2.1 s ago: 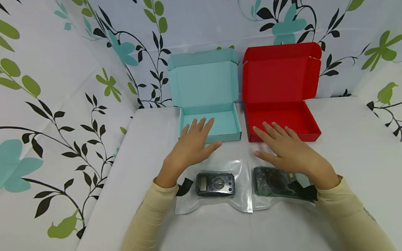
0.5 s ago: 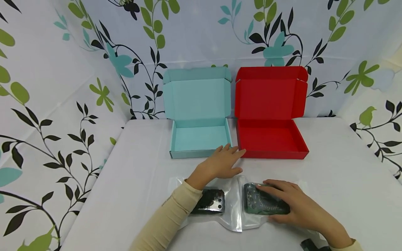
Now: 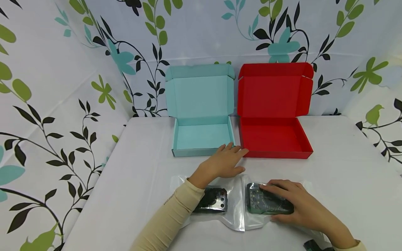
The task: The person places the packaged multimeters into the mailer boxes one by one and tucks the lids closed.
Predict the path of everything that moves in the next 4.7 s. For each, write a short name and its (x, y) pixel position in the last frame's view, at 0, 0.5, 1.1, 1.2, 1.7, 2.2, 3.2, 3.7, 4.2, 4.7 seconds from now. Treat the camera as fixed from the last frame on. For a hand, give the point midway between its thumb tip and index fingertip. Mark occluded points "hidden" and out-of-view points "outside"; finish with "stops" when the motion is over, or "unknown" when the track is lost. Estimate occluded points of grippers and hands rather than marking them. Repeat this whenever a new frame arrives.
red mailer box: (275, 115) (273, 116) (278, 123) (278, 124) (276, 128) (275, 132) (278, 137) stops
bagged large green multimeter: (275, 201) (276, 202) (282, 202) (284, 200) (296, 186) (295, 180) (286, 163) (279, 159) (274, 159) (272, 160)
bagged small black multimeter: (210, 200) (210, 200) (210, 200) (210, 200) (210, 200) (209, 209) (208, 220) stops
right hand: (261, 203) (262, 204) (268, 203) (271, 201) (282, 187) (282, 181) (274, 163) (267, 161) (262, 161) (260, 162)

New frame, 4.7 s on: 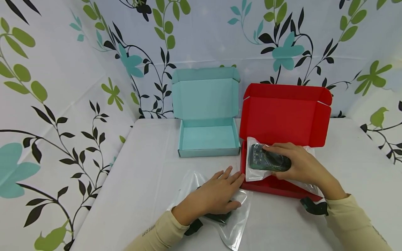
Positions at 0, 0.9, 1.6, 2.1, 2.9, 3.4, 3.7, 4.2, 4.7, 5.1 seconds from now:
right hand: (265, 162) (264, 164) (260, 167) (260, 168) (262, 165) (308, 126) (317, 125) (317, 127) stops

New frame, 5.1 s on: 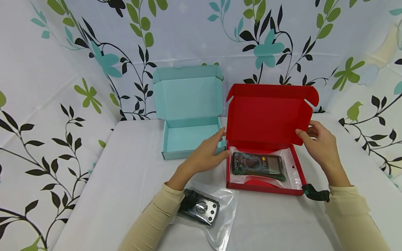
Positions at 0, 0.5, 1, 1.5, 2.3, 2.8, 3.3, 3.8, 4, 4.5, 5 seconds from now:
red mailer box: (267, 139) (268, 141) (270, 142) (270, 144) (271, 146) (271, 147) stops
right hand: (296, 125) (302, 122) (306, 121) (308, 121) (312, 122) (311, 122) stops

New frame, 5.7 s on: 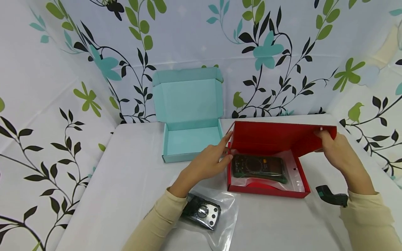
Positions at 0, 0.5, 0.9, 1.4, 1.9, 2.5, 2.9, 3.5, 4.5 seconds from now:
right hand: (309, 129) (306, 134) (305, 134) (303, 142) (302, 149) (301, 151) (296, 151) (297, 148) (311, 145)

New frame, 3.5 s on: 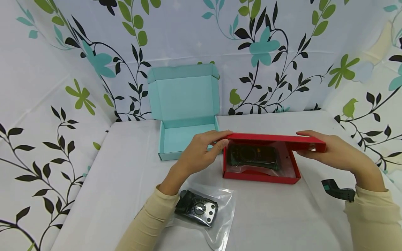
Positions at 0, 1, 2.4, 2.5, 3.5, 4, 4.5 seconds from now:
bagged large green multimeter: (253, 158) (258, 164) stops
left hand: (227, 138) (227, 142) (221, 154) (221, 154) (219, 160) (220, 162) (220, 165)
right hand: (293, 145) (307, 142) (301, 150) (301, 150) (298, 157) (297, 160) (295, 163)

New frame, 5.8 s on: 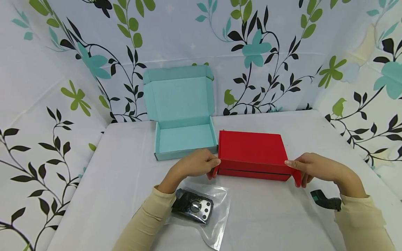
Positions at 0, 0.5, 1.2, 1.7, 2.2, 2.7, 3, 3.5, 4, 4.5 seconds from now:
left hand: (214, 170) (214, 171) (220, 168) (217, 173) (215, 177) (213, 178) (215, 178) (215, 178) stops
right hand: (286, 171) (285, 174) (287, 176) (288, 180) (287, 181) (285, 182) stops

